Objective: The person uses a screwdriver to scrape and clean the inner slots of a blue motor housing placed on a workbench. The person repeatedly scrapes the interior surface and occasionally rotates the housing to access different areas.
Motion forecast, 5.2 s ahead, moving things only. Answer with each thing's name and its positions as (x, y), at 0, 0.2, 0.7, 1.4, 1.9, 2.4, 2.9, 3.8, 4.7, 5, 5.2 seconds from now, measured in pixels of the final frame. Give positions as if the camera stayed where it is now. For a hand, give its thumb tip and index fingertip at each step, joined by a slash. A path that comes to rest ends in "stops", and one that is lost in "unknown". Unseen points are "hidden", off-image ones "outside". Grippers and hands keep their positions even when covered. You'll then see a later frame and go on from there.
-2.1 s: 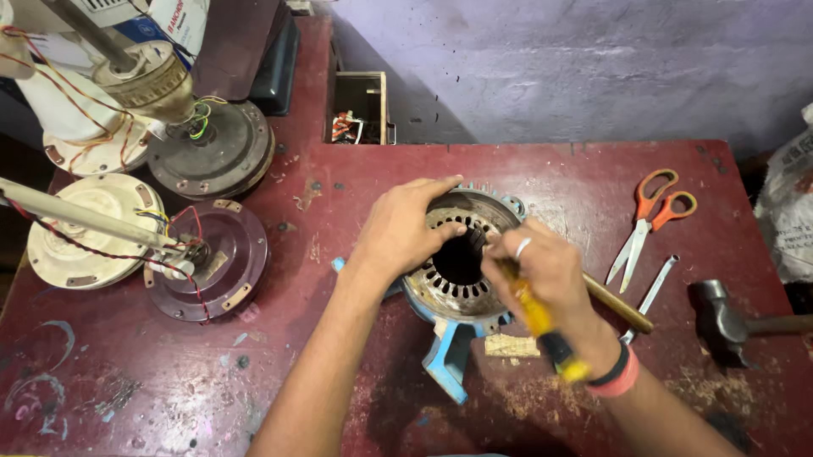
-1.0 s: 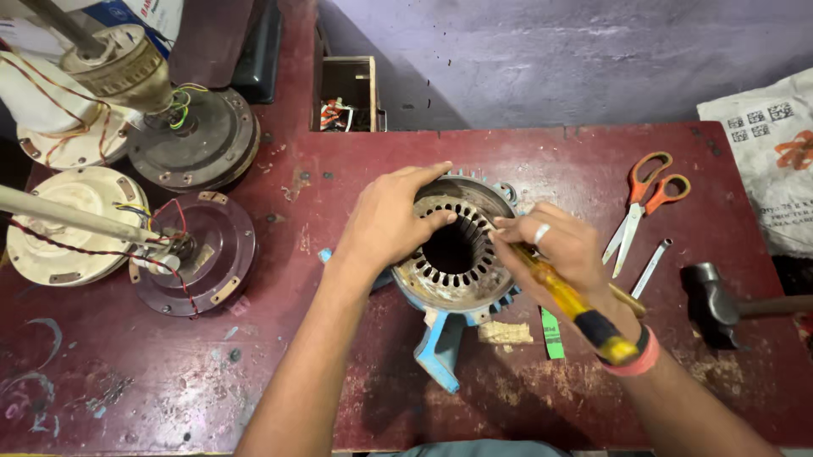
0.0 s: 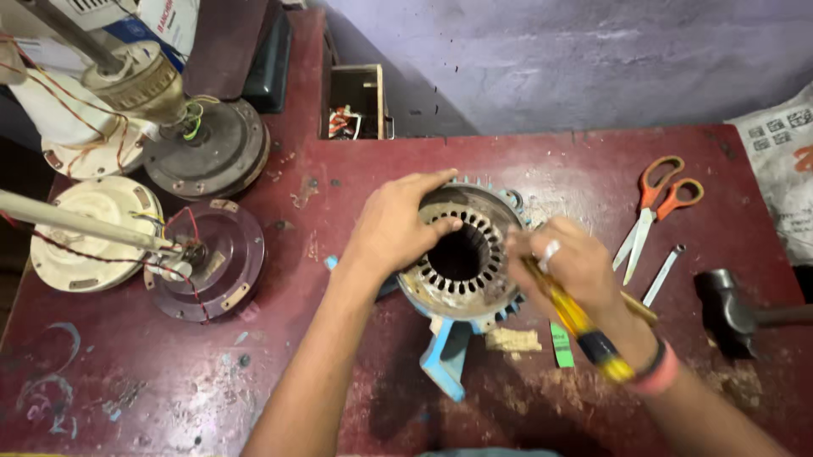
yellow-handled screwdriver: (560, 300) (552, 297) (557, 275) (548, 269) (568, 300) (546, 270) (570, 294) (572, 285) (545, 268) (548, 271) (567, 283)

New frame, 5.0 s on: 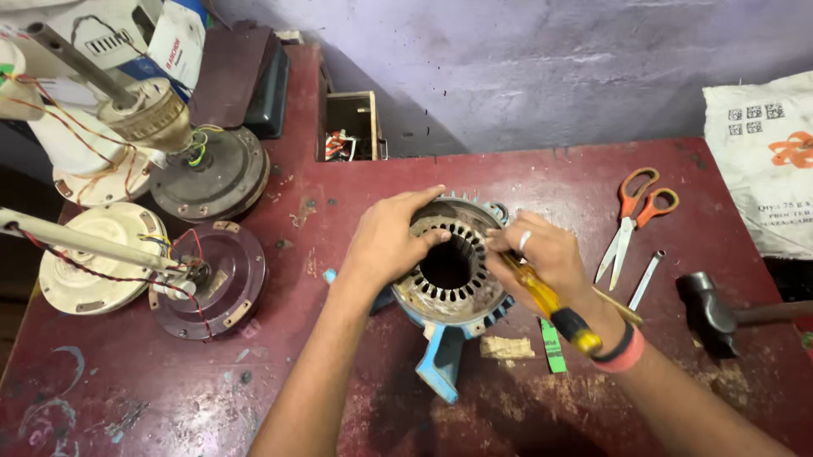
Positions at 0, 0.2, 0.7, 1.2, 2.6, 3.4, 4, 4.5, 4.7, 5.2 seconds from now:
yellow-handled screwdriver: (533, 286) (551, 296) (535, 287) (554, 312) (557, 292) (566, 324) (560, 291) (560, 263) (538, 239) (526, 238)
left hand: (445, 239)/(442, 189) (448, 238)/(442, 189) (449, 240)/(442, 190) (451, 241)/(443, 191) (447, 241)/(440, 191) (445, 232)/(435, 191) (378, 196)/(393, 180) (374, 204)/(390, 185) stops
right hand: (498, 262)/(505, 254) (494, 254)/(501, 248) (497, 260)/(500, 252) (493, 264)/(497, 254) (501, 257)/(506, 252) (516, 278)/(538, 281) (502, 251)/(518, 256) (490, 238)/(506, 239) (479, 229)/(493, 227) (472, 230)/(482, 228)

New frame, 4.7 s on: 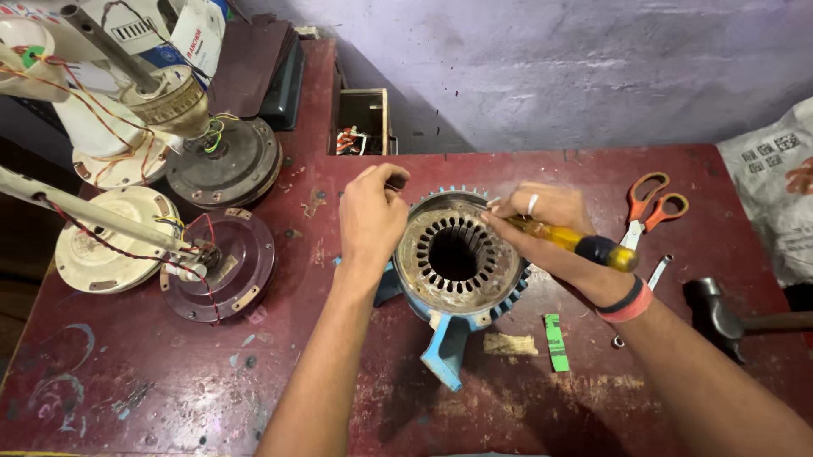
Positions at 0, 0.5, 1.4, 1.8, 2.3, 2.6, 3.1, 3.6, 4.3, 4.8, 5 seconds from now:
yellow-handled screwdriver: (549, 232) (536, 232) (594, 279) (577, 296) (561, 297) (572, 301) (571, 321) (561, 306) (558, 290) (576, 287) (567, 267)
left hand: (384, 192)/(402, 175) (387, 192)/(403, 175) (398, 195)/(414, 182) (402, 198)/(419, 185) (403, 198)/(421, 185) (403, 198)/(423, 188) stops
right hand: (489, 221)/(503, 219) (482, 222)/(492, 220) (530, 247)/(536, 239) (527, 263)/(534, 257) (512, 259)/(524, 259) (524, 263)/(538, 263) (541, 308)/(528, 273) (531, 284)/(523, 265) (527, 278)/(524, 271) (537, 269)/(528, 258) (537, 253)/(534, 246)

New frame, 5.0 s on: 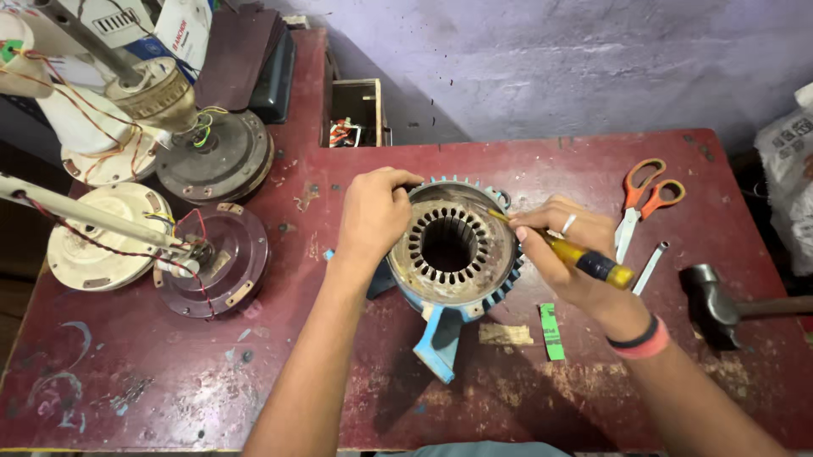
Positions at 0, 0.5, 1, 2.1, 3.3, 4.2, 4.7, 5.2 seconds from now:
yellow-handled screwdriver: (559, 246) (559, 237) (573, 203) (560, 271) (568, 287) (542, 281) (553, 296) (548, 261)
right hand: (529, 234)/(526, 226) (527, 226)/(520, 215) (534, 189)/(532, 197) (515, 248)/(522, 243) (514, 259)/(511, 245) (498, 261)/(510, 265) (510, 262)/(517, 260) (514, 249)/(520, 247)

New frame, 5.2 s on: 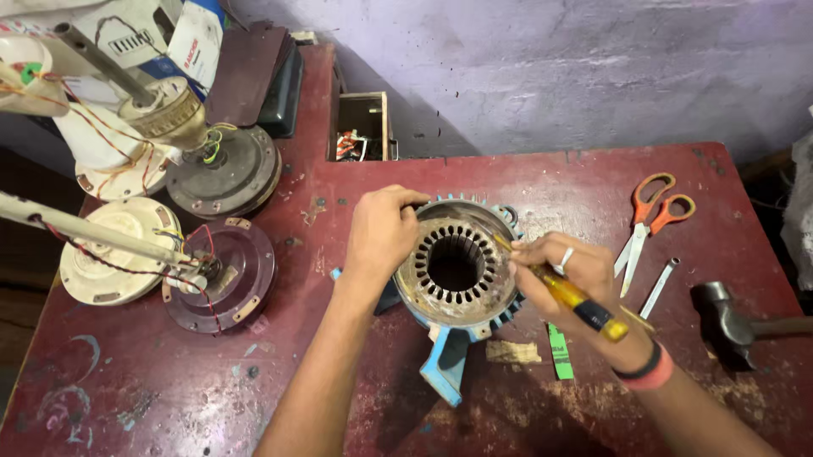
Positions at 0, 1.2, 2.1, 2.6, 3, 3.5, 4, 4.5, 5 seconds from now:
yellow-handled screwdriver: (556, 284) (545, 292) (568, 245) (562, 269) (542, 284) (544, 286) (538, 290) (542, 289) (554, 309)
left hand: (407, 207)/(425, 195) (407, 209)/(427, 197) (407, 207)/(426, 194) (401, 207)/(414, 207) stops
right hand: (522, 272)/(527, 270) (518, 278)/(524, 275) (523, 231)/(523, 222) (508, 254)/(514, 245) (490, 253)/(500, 258) (495, 256)/(501, 251) (496, 264)/(501, 261) (495, 257)/(503, 254) (506, 273)/(513, 272)

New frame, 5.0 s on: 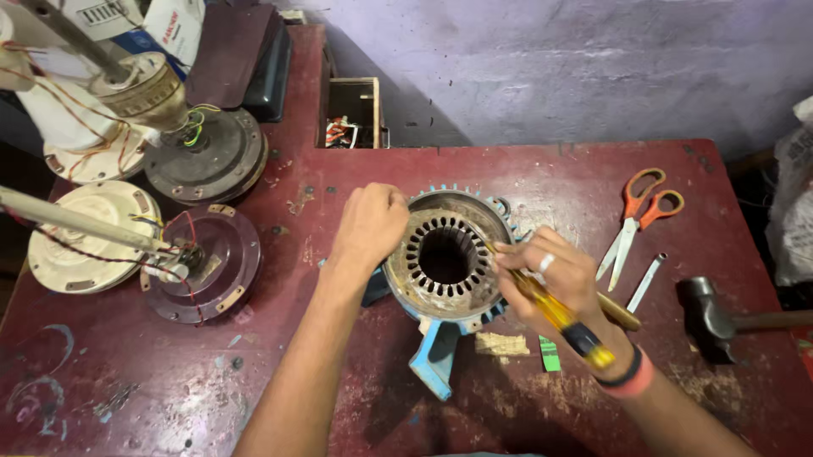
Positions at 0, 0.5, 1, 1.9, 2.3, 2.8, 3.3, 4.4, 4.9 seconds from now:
yellow-handled screwdriver: (546, 302) (550, 290) (548, 288) (553, 298) (612, 276) (565, 279) (560, 280) (553, 289) (567, 266)
left hand: (396, 195)/(404, 199) (395, 193)/(405, 199) (395, 195)/(404, 200) (395, 189)/(403, 183) (364, 226)/(371, 227) (346, 238)/(367, 221) (330, 254)/(347, 248) (446, 167)/(452, 153) (452, 177)/(449, 173)
right hand: (500, 265)/(507, 264) (505, 256)/(509, 255) (501, 247)/(504, 248) (506, 257)/(509, 250) (571, 231)/(579, 230) (539, 235)/(541, 232) (533, 240)/(534, 237) (511, 257)/(519, 252) (511, 247)/(514, 236)

